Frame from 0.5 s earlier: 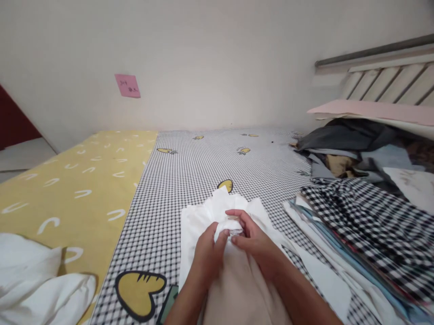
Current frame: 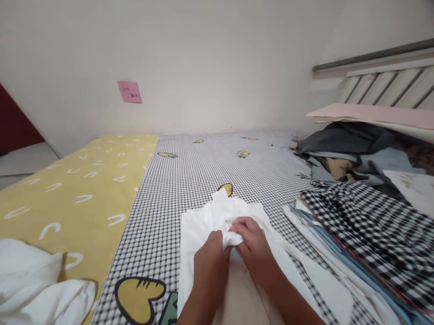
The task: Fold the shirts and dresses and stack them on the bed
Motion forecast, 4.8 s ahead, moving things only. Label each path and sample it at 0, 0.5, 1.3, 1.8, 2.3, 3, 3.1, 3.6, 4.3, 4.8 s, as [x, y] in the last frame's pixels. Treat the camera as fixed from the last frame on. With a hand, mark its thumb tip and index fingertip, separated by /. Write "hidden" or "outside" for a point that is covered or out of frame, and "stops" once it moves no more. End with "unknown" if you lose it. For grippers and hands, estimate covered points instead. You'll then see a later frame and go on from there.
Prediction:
beige and white collared shirt: [236, 275] [240, 295] [244, 286] [246, 288] [240, 287] [238, 291] [239, 288] [244, 285] [249, 291] [247, 288]
right hand: [237, 237]/[230, 240] [230, 278]/[232, 268] [260, 266]/[260, 270] [280, 285]/[282, 293] [244, 247]/[259, 258] [234, 254]/[237, 251] [237, 246]/[240, 254] [262, 260]/[266, 277] [265, 231]/[265, 214] [259, 269]/[262, 261]

